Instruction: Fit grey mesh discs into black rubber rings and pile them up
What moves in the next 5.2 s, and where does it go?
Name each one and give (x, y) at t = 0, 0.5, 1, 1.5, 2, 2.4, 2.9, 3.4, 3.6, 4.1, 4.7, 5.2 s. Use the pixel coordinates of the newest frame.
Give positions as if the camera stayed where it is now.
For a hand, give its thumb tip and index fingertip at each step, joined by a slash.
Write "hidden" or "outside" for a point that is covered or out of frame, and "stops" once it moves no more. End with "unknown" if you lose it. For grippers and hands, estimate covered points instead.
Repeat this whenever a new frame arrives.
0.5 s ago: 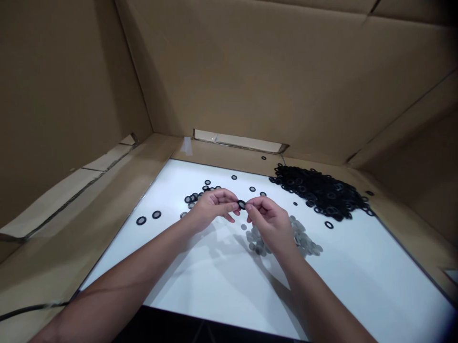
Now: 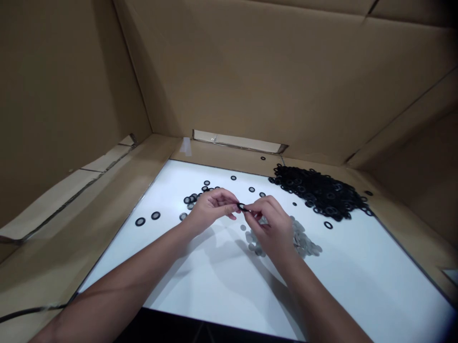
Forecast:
left hand: (240, 207)/(237, 203) (242, 214)/(245, 209) (236, 209)/(242, 208) (238, 212)/(244, 211) (239, 207)/(239, 207) (236, 208)/(236, 208) (241, 209)/(238, 210) (238, 204)/(237, 204) (240, 208)/(238, 208) (242, 211)/(240, 211) (241, 207)/(239, 211) (238, 200)/(237, 205)
right hand: (249, 211)/(245, 211) (250, 210)/(249, 210) (251, 208)/(247, 209) (251, 208)/(246, 208) (245, 208)/(245, 210) (244, 211)/(241, 215) (246, 211)/(246, 216) (243, 210)/(243, 208) (244, 210)/(244, 210) (246, 210)/(249, 214) (244, 209)/(247, 213) (243, 204)/(242, 215)

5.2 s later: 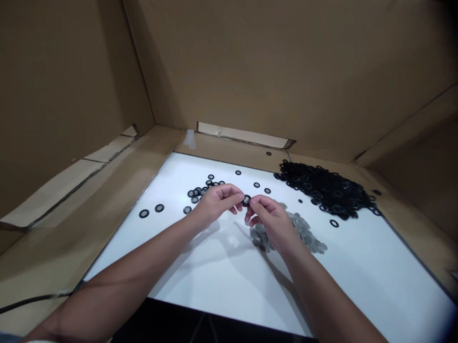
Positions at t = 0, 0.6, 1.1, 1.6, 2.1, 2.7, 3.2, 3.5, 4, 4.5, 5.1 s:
left hand: (246, 195)/(244, 200) (247, 202)/(245, 202) (247, 201)/(245, 202) (247, 203)/(242, 207) (249, 205)/(242, 209) (247, 202)/(246, 206) (249, 202)/(249, 205) (249, 203)/(248, 206) (245, 202)/(243, 202) (237, 201)/(237, 202) (241, 207)/(242, 208)
right hand: (250, 200)/(249, 210) (250, 200)/(251, 202) (250, 200)/(253, 206) (246, 210)/(241, 199) (244, 211)/(245, 204) (248, 210)/(256, 201) (245, 210)/(253, 202) (246, 210)/(253, 201) (252, 206)/(254, 196) (251, 206)/(248, 209) (253, 211)/(255, 216)

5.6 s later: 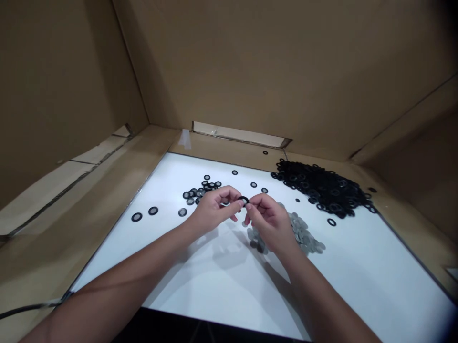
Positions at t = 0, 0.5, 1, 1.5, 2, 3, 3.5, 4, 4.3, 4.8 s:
black rubber ring with grey mesh insert: (244, 201) (243, 205) (241, 204) (242, 205) (239, 203) (239, 205) (239, 205) (218, 185) (212, 185) hidden
black rubber ring: hidden hidden hidden hidden hidden hidden hidden hidden (313, 200) (267, 196)
left hand: (244, 203)/(240, 205) (245, 206)/(242, 208) (245, 204)/(241, 208) (245, 204)/(240, 208) (244, 203)/(240, 206) (244, 205)/(237, 208) (243, 205)/(236, 209) (219, 190)/(215, 185) (217, 187)/(212, 187) (232, 200)/(233, 196)
right hand: (247, 205)/(248, 209) (243, 211)/(243, 204) (238, 213)/(237, 201) (239, 210)/(243, 201) (238, 211)/(236, 196) (236, 213)/(235, 203) (235, 210)/(240, 203) (318, 180)/(316, 178) (314, 204)/(311, 201) (270, 198)/(266, 199)

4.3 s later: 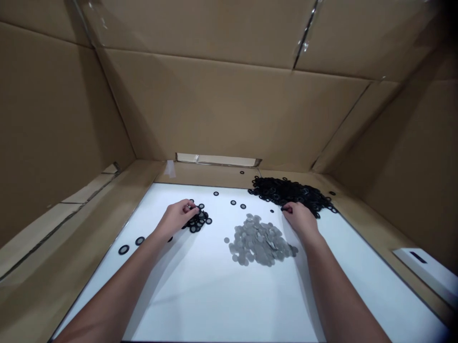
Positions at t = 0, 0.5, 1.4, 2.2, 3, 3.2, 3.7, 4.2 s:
black rubber ring: (284, 209) (242, 211) (216, 222) (219, 226) (217, 215) (218, 216) stops
grey mesh disc: (227, 240) (227, 240) hidden hidden (221, 218) stops
left hand: (198, 209)/(195, 210) (211, 219)/(213, 216) (214, 223)/(215, 225) (219, 227)/(218, 228) (218, 218)/(214, 221) (219, 218)/(216, 222) (221, 225)/(215, 229) (217, 221)/(216, 227)
right hand: (286, 212)/(283, 210) (244, 213)/(242, 214) (219, 314)/(210, 290) (223, 324)/(216, 329) (221, 215)/(221, 209) (220, 216)/(221, 217) (218, 217)/(219, 224) (219, 215)/(221, 223)

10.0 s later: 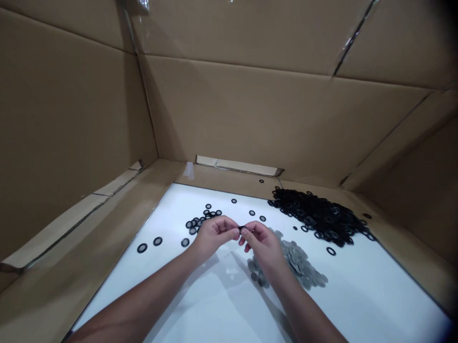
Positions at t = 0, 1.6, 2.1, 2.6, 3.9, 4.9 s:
black rubber ring: (242, 231) hidden (266, 171) (266, 163) (258, 168) (261, 171)
grey mesh disc: (242, 232) hidden (267, 173) (266, 164) (258, 169) (261, 172)

